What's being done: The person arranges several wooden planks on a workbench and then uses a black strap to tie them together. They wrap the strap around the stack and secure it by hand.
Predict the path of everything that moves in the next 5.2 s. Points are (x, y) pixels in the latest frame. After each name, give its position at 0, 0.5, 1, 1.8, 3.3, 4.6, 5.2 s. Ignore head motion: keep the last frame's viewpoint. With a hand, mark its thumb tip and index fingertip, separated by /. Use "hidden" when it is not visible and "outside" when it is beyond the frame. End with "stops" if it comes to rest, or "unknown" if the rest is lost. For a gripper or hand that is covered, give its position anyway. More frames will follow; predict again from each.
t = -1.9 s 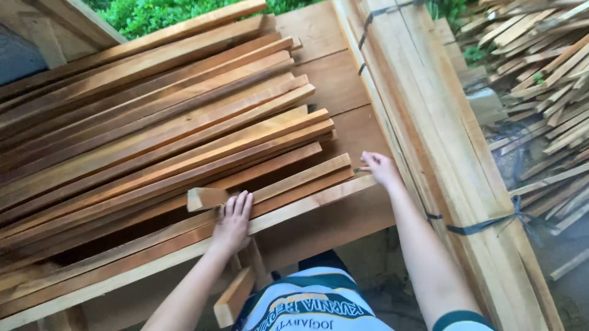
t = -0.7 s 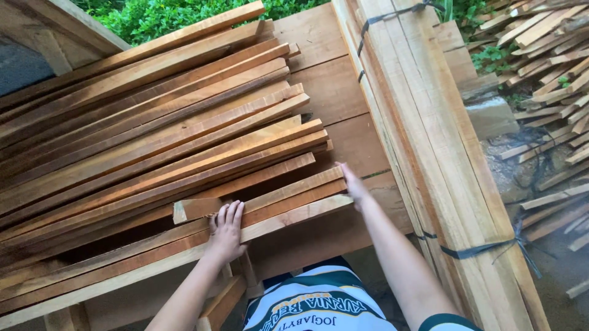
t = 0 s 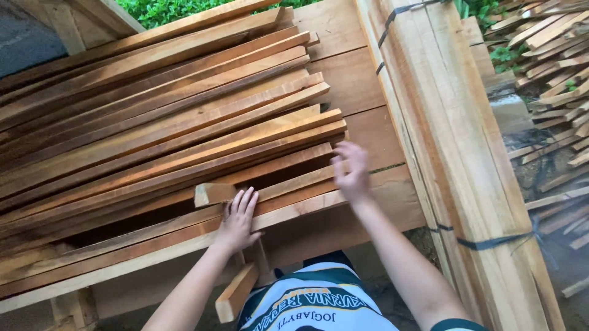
stack of long wooden planks: (124, 248) (126, 254) (101, 258) (105, 249) (91, 249) (71, 255) (63, 259)
left hand: (259, 236)/(256, 193) (177, 255)/(165, 224) (99, 280)/(89, 237) (105, 267)/(103, 236) (92, 248)/(117, 242) (12, 293)/(28, 271) (21, 296)/(45, 274)
right hand: (333, 158)/(333, 150) (167, 239)/(178, 220) (118, 277)/(103, 236) (126, 265)/(99, 235) (94, 250)/(125, 215) outside/(0, 258) outside/(11, 252)

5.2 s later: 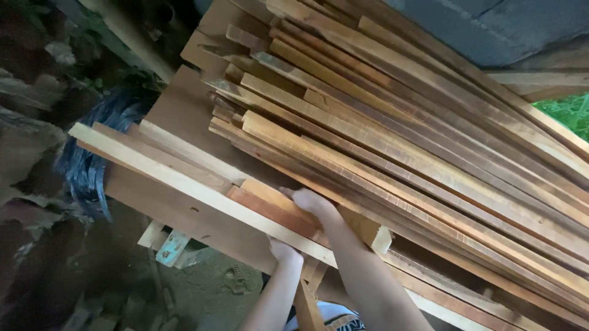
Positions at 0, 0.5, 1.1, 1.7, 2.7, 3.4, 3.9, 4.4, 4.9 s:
stack of long wooden planks: (377, 267) (378, 271) (388, 271) (387, 274) (394, 276) (409, 286) (413, 289) (424, 295) (431, 295)
left hand: (256, 236)/(271, 222) (261, 239)/(273, 228) (272, 253)/(270, 251) (407, 306)/(392, 299) (407, 289)/(404, 280) (406, 285)/(406, 279) (405, 278)/(396, 278) (412, 313)/(443, 279) (416, 311)/(450, 286)
right hand: (286, 190)/(297, 198) (285, 193)/(292, 198) (298, 225)/(304, 199) (429, 296)/(430, 267) (426, 295)/(415, 265) (437, 303)/(442, 267) outside/(467, 291) outside/(481, 294) outside/(482, 296)

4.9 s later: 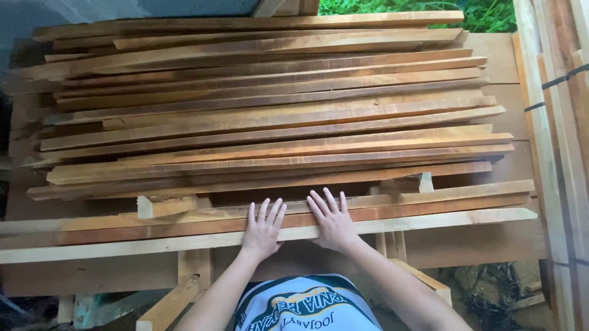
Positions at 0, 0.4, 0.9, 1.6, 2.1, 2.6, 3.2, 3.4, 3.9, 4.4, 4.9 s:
stack of long wooden planks: (271, 222) (275, 225) (276, 222) (275, 221) (261, 222) (258, 223) (254, 225) (250, 223) (231, 230) (217, 217) (217, 217)
left hand: (278, 241)/(284, 206) (280, 238)/(289, 210) (279, 236)/(290, 211) (282, 231)/(294, 208) (281, 244)/(276, 213) (179, 251)/(163, 217) (166, 255)/(166, 217) (164, 254)/(165, 215) (161, 254)/(145, 225) (50, 265)/(50, 254) outside
right hand: (314, 242)/(309, 199) (314, 240)/(308, 201) (284, 200)/(306, 209) (280, 200)/(290, 202) (277, 203)/(276, 198) (216, 257)/(216, 212) (219, 252)/(208, 211) (214, 250)/(206, 209) (154, 257)/(155, 247) (0, 268)/(8, 255) outside

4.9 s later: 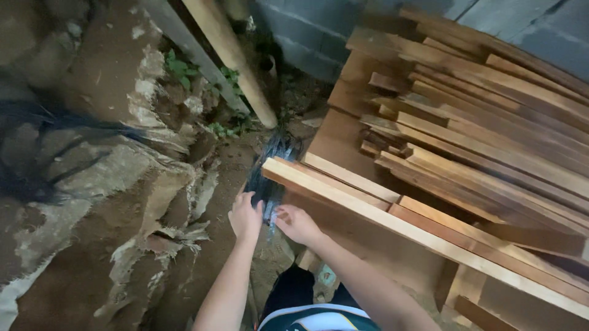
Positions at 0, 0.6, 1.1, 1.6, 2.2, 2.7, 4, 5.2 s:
black strap: hidden (264, 213) (398, 174) (454, 232) (439, 234) (447, 242) (441, 247) (454, 286)
left hand: (261, 204)/(255, 196) (266, 232)/(271, 233) (340, 228)/(339, 227) (398, 246)/(402, 239) (406, 241)/(420, 230) (402, 238)/(412, 228) (387, 242)/(394, 230) (423, 274)/(419, 264)
right hand: (276, 221)/(277, 209) (270, 204)/(268, 215) (415, 189)/(413, 183) (432, 202)/(433, 211) (432, 208)/(426, 210) (438, 215)/(441, 219) (445, 218)/(444, 214) (479, 256)/(471, 251)

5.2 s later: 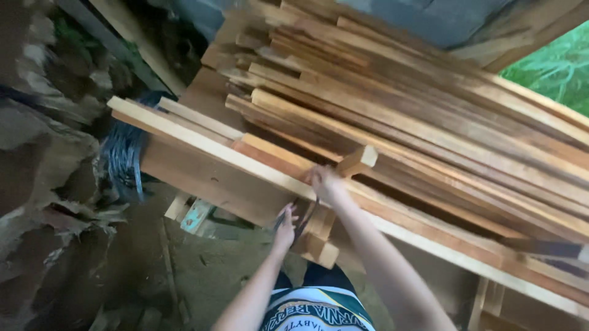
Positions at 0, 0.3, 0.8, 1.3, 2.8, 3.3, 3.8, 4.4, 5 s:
black strap: (307, 213) (309, 206) (306, 199) (297, 183) (309, 161) (304, 150) (308, 151) (306, 158) (310, 155)
left hand: (287, 208)/(291, 204) (293, 226)/(294, 217) (294, 220)/(297, 214) (298, 214)/(295, 214) (300, 191)/(304, 190) (309, 169)/(312, 162) (311, 160)/(318, 163) (310, 166)/(311, 168) (309, 166)/(310, 166)
right hand: (315, 177)/(309, 174) (321, 189)/(312, 177) (317, 181)/(313, 172) (317, 160)/(312, 163) (326, 140)/(311, 136) (306, 148)/(298, 148) (331, 144)/(318, 131) (314, 156)/(310, 158) (312, 152)/(308, 156)

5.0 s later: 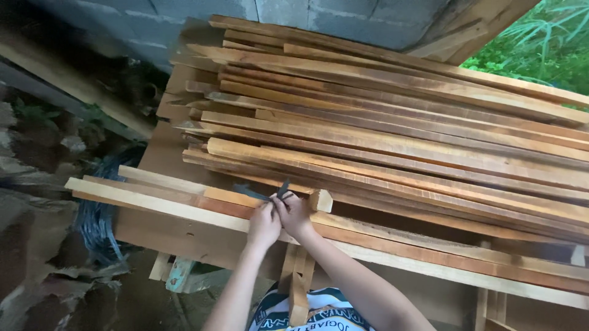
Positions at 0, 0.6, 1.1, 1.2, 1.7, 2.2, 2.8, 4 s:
stack of long wooden planks: (357, 240) (357, 240) (357, 240) (357, 240) (357, 240) (357, 240) (357, 240) (355, 252)
black strap: (274, 200) (275, 207) (274, 208) (274, 210) (272, 210) (277, 206) (270, 215) (270, 236)
left hand: (276, 211)/(279, 209) (280, 209)/(278, 202) (281, 208)/(278, 206) (283, 209)/(280, 208) (277, 203)/(272, 204) (281, 199)/(285, 211) (272, 227)/(279, 224) (273, 241)/(281, 245)
right hand: (274, 200)/(272, 203) (278, 192)/(277, 198) (285, 207)/(276, 199) (285, 206)/(278, 205) (279, 212)/(275, 207) (286, 190)/(281, 195) (282, 192)/(283, 194) (280, 214)/(280, 219)

